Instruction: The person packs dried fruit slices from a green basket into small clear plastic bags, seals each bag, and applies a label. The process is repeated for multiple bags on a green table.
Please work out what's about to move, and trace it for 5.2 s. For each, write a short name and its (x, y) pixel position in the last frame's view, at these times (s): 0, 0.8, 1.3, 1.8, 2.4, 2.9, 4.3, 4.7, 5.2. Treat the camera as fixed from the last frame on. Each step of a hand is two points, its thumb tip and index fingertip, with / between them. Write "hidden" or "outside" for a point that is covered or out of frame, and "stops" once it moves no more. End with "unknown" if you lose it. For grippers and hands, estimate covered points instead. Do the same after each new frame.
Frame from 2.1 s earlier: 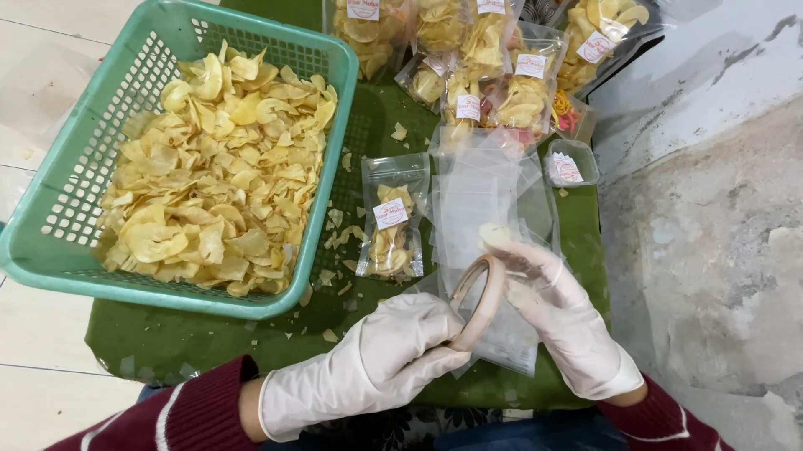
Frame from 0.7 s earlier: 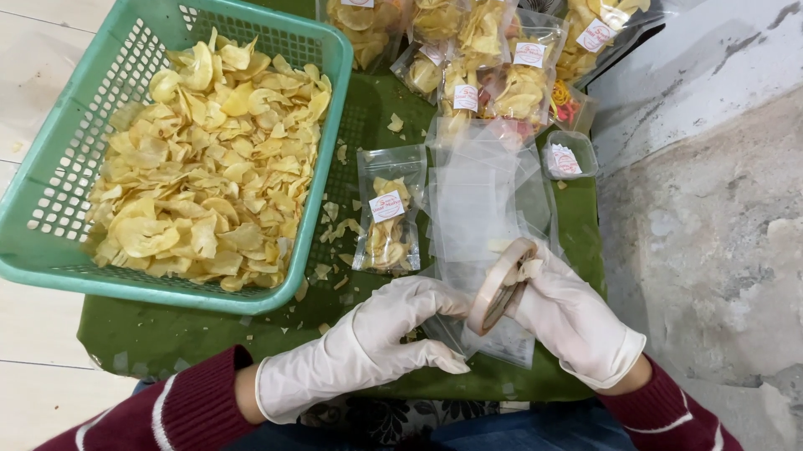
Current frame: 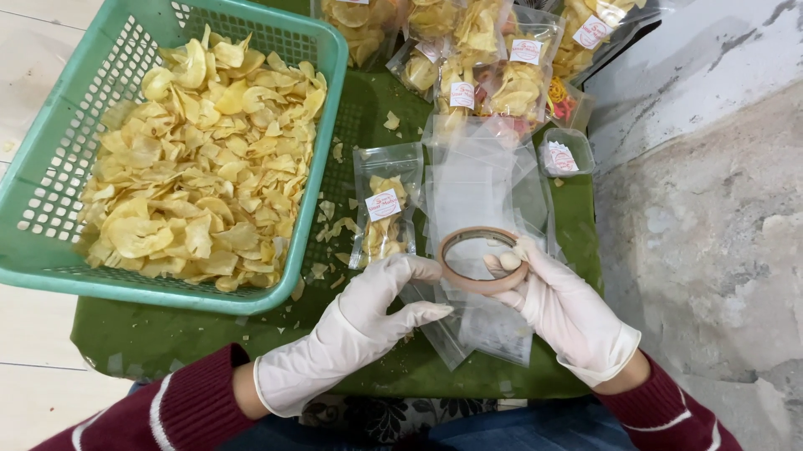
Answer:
roll of tape: (483, 259) (476, 273) (472, 273) (462, 295) (466, 298) (474, 293) (465, 306) (467, 308) (459, 311)
left hand: (443, 312)/(440, 273) (423, 280)/(424, 236) (434, 297)/(433, 238) (427, 293)/(440, 245) (443, 318)/(441, 274) (441, 302)/(458, 286) (444, 317)/(458, 301) (449, 270)/(438, 282) (418, 286)/(434, 274)
right hand: (533, 248)/(507, 240) (519, 265)/(494, 228) (492, 323)/(482, 270) (472, 333)/(464, 300) (476, 327)/(483, 339) (487, 322)/(492, 331) (468, 330)/(472, 336) (472, 325)/(479, 332) (496, 339)/(475, 341)

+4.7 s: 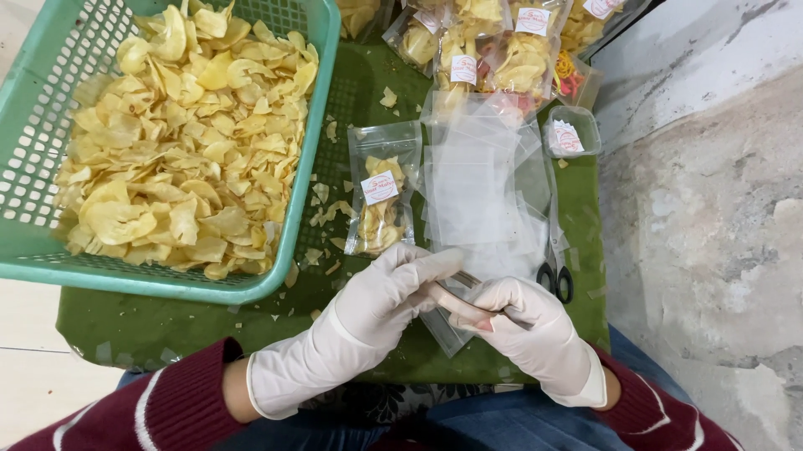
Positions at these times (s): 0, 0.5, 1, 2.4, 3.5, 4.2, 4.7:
left hand: (451, 261)/(439, 273) (418, 277)/(434, 266) (422, 271)/(418, 288) (427, 294)/(427, 266) (449, 326)/(444, 311) (454, 321)/(449, 310) (445, 330)/(468, 305)
right hand: (474, 319)/(481, 325) (501, 336)/(477, 337) (495, 321)/(476, 323) (488, 314)/(476, 333) (485, 317)/(457, 291) (475, 316)/(450, 291) (501, 323)/(464, 298)

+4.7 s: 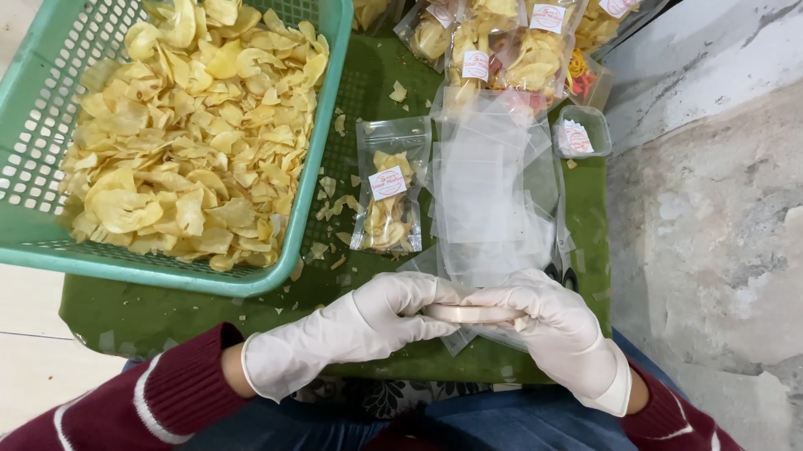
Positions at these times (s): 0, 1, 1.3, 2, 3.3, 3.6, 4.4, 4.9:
roll of tape: (472, 311) (441, 274) (431, 268) stops
left hand: (448, 327)/(471, 303) (456, 320)/(432, 318) (439, 315)/(443, 307) (437, 310)/(446, 291) (451, 312)/(428, 312) (447, 310)/(439, 286) (444, 317)/(445, 292) (445, 319)/(446, 289)
right hand: (505, 322)/(469, 296) (460, 309)/(443, 307) (458, 298)/(443, 298) (462, 301)/(444, 304) (459, 300)/(452, 290) (460, 307)/(460, 300) (463, 313)/(456, 312) (461, 312)/(461, 315)

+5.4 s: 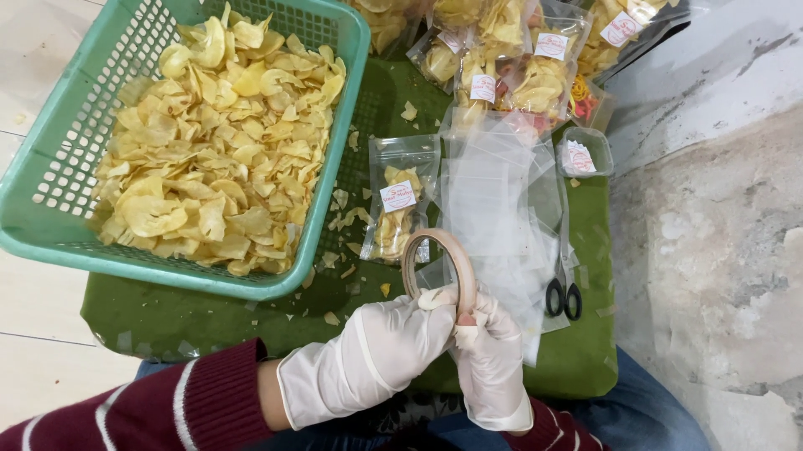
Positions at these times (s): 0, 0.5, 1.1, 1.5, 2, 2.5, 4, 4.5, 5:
roll of tape: (439, 278) (442, 277) (442, 281) (442, 279) (442, 278) (441, 278) (454, 268) (482, 235) (465, 238)
left hand: (449, 317)/(448, 314) (454, 322)/(457, 298) (446, 322)/(457, 298) (448, 316)/(446, 309) (447, 315)/(458, 291) (439, 306)/(458, 286) (426, 248)/(435, 251) (425, 253)/(408, 195) (431, 270)/(408, 189)
right hand: (457, 319)/(460, 326) (466, 324)/(463, 332) (464, 323)/(453, 316) (464, 321)/(470, 330) (459, 320)/(465, 324) (467, 313)/(454, 309) (486, 276)/(473, 254) (495, 270)/(502, 261) (459, 283)/(474, 266)

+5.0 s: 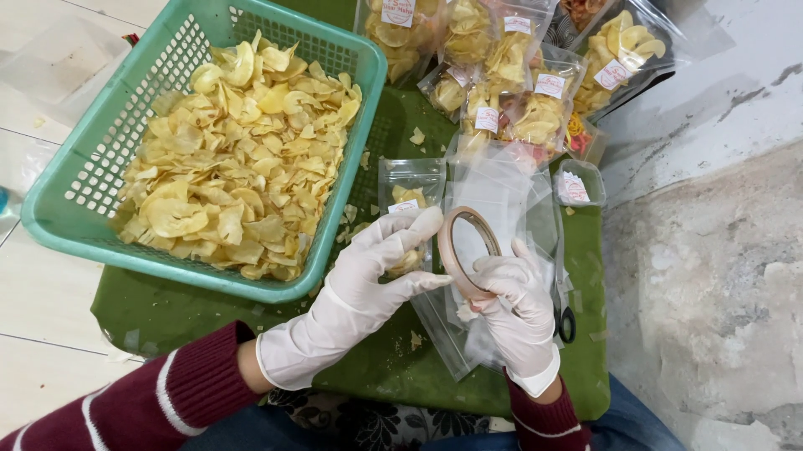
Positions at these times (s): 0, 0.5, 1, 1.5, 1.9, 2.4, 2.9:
left hand: (442, 279)/(425, 202) (442, 300)/(425, 197) (448, 285)/(428, 237) (447, 284)/(424, 254) (440, 269)/(422, 258) (434, 259)/(417, 256) (430, 250)/(411, 255)
right hand: (465, 295)/(479, 279) (474, 291)/(481, 286) (464, 296)/(469, 294) (455, 296)/(465, 293) (452, 299)/(456, 290) stops

